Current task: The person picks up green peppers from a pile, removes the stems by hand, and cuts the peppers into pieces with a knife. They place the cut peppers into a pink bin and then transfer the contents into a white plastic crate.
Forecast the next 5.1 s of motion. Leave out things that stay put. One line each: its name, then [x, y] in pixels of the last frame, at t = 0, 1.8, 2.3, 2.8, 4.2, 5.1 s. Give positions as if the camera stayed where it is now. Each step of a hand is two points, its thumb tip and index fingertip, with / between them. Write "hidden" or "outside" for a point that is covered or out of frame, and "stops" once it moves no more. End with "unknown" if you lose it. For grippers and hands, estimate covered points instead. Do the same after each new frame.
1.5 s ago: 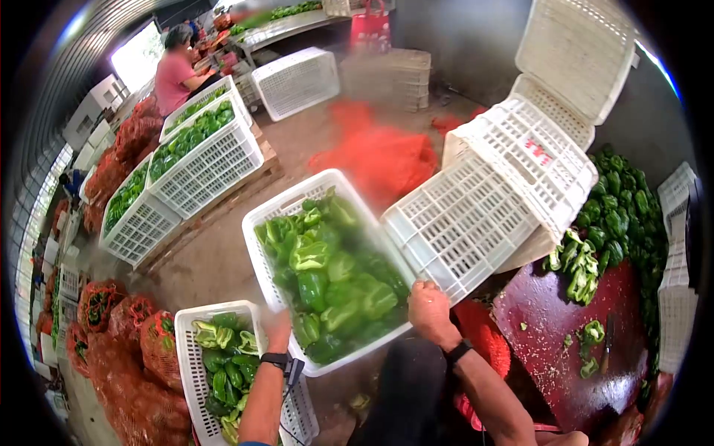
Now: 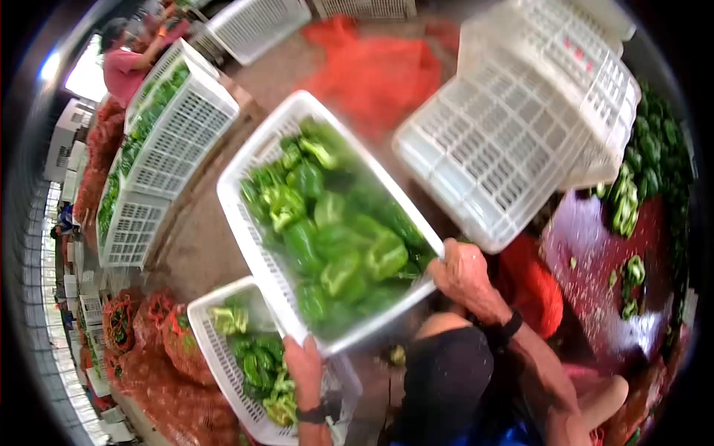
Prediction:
white plastic crate of cut peppers: [331, 223] [344, 238] [370, 241] stops
green pepper half: [634, 270] [634, 270] [634, 270] [635, 270] [653, 296] [646, 300]
left hand: [310, 337]/[302, 339] [309, 346]/[305, 337] [676, 320]/[679, 305] [659, 262]/[652, 255] [661, 304]/[660, 286] [655, 290]/[651, 285]
right hand: [435, 272]/[447, 276] [525, 304]/[530, 301] [649, 299]/[646, 300] [643, 277]/[642, 277] [646, 303]/[644, 299] [647, 311]/[646, 304]

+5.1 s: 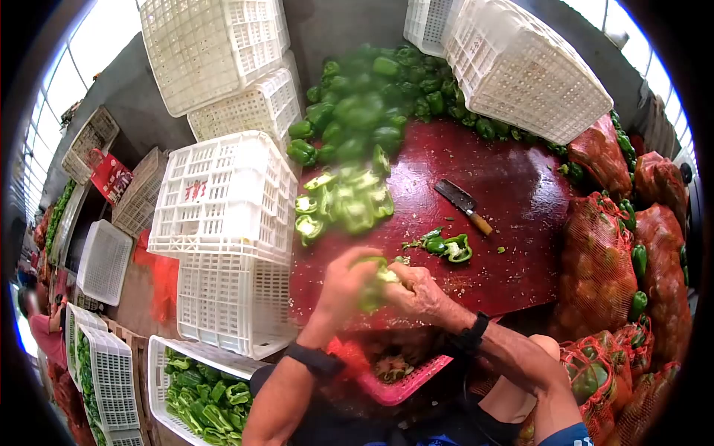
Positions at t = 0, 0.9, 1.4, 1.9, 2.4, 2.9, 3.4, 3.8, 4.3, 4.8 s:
green pepper half: [377, 281] [397, 262] [319, 260] [313, 235] hidden hidden hidden hidden hidden hidden
green pepper half: [456, 249] [456, 249] [456, 249] [451, 248] [445, 248] [382, 282] [372, 289] [383, 284] [382, 289] [370, 282]
left hand: [374, 264]/[382, 257] [367, 252]/[358, 240] [377, 344]/[378, 340] [323, 331]/[321, 329] [348, 319]/[345, 313] [371, 254]/[375, 254] [368, 256]/[378, 254] [409, 295]/[380, 240] [405, 306]/[383, 247] [382, 293]/[373, 253]
right hand: [381, 290]/[378, 285] [392, 287]/[396, 255] [318, 274]/[322, 261] [331, 226]/[330, 227] [453, 250]/[453, 250] [402, 274]/[394, 262] [376, 278]/[384, 271] [373, 299]/[371, 270] [375, 300]/[383, 260] [376, 290]/[368, 264]

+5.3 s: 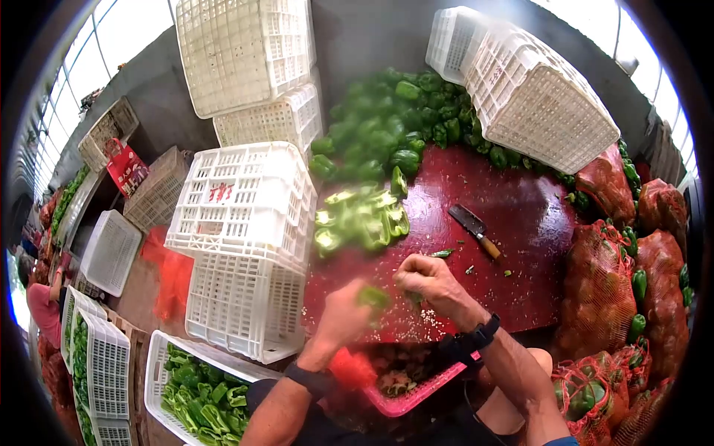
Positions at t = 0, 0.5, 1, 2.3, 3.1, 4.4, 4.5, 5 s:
green pepper half: [373, 299] [371, 316] [373, 332] [351, 296] [290, 277] [376, 316] [378, 314] [360, 300]
green pepper half: hidden hidden hidden [366, 234] [371, 231] [376, 292] [378, 290] [369, 291]
left hand: [370, 301]/[376, 291] [373, 317]/[376, 302] [370, 328]/[377, 318] [347, 288]/[343, 281] [291, 276]/[293, 260] [380, 300]/[382, 294] [379, 299]/[381, 290] [358, 297]/[361, 283]
right hand: [401, 279]/[397, 282] [383, 323]/[380, 309] [389, 328]/[387, 329] [372, 311]/[377, 307] [380, 253]/[376, 253] [379, 303]/[387, 291] [386, 296]/[389, 286] [406, 294]/[397, 288]

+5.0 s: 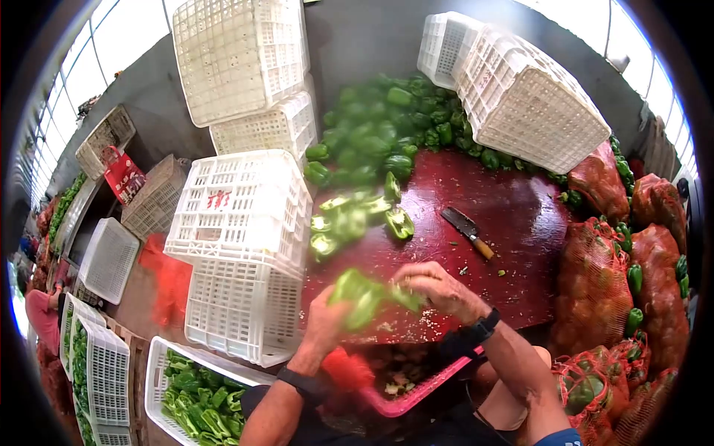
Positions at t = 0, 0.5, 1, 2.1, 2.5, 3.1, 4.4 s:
green pepper half: [355, 301] [363, 299] [344, 331] [266, 335] [244, 405] hidden hidden
green pepper half: [364, 292] [365, 294] [346, 327] [267, 320] [242, 400] hidden hidden
left hand: [354, 298]/[356, 285] [374, 312]/[377, 320] [354, 297]/[344, 308] [268, 322]/[270, 307] [248, 414]/[238, 400] [259, 395]/[252, 389] [274, 330]/[274, 312]
right hand: [399, 294]/[390, 288] [370, 313]/[364, 286] [404, 302]/[388, 281] [314, 320]/[308, 307] [379, 244]/[383, 241] [316, 228]/[324, 217] [371, 221]/[377, 215]

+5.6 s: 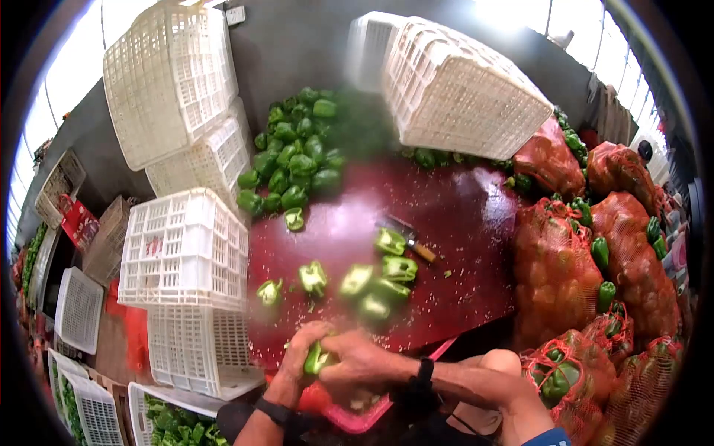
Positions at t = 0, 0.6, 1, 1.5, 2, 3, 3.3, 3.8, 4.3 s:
green pepper half: [317, 358] [291, 327] [308, 339] [324, 311] [165, 422] hidden hidden hidden hidden
green pepper half: [269, 292] [269, 292] [269, 292] [269, 292] [282, 307] [310, 337] [316, 339] [309, 344] [300, 350]
left hand: [320, 325]/[333, 325] [269, 312]/[283, 296] [283, 323]/[293, 308] [311, 368]/[310, 362] [323, 389]/[325, 378] [287, 338]/[280, 330] [299, 341]/[306, 338] [270, 336]/[285, 339] [276, 336]/[288, 332]
right hand: [326, 369]/[332, 358] [325, 399]/[333, 387] [307, 350]/[302, 331] [333, 310]/[325, 304] [218, 321]/[216, 314] [306, 324]/[312, 323] [309, 343]/[313, 338] [271, 365]/[272, 359] [279, 366]/[274, 351]

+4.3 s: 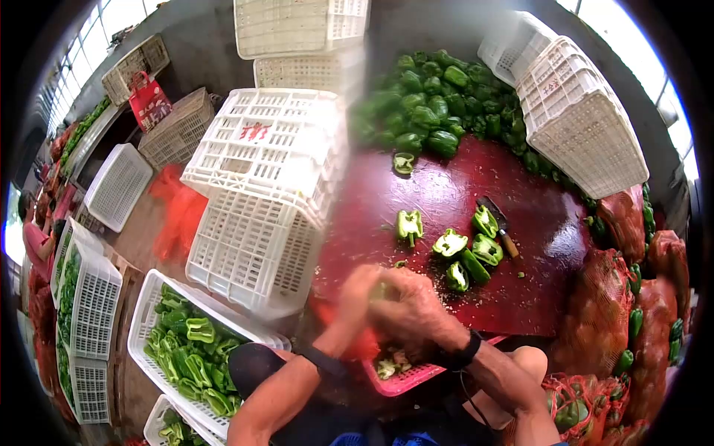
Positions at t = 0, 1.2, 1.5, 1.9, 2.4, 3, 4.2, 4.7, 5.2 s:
green pepper half: [383, 292] [373, 317] [363, 311] [372, 310] [378, 313] [375, 291] [422, 257] hidden hidden
left hand: [371, 269]/[383, 269] [382, 298]/[387, 294] [372, 286]/[372, 292] [393, 282]/[391, 290] [399, 286]/[395, 292] [382, 257]/[381, 265] [377, 264]/[374, 258] [411, 263]/[423, 269] [507, 288]/[512, 286]
right hand: [374, 302]/[375, 284] [379, 332]/[372, 318] [378, 327]/[377, 316] [392, 333]/[394, 326] [389, 329]/[402, 317] [391, 337]/[403, 329] [416, 260]/[425, 254] [425, 277]/[431, 269] [486, 290]/[487, 277]

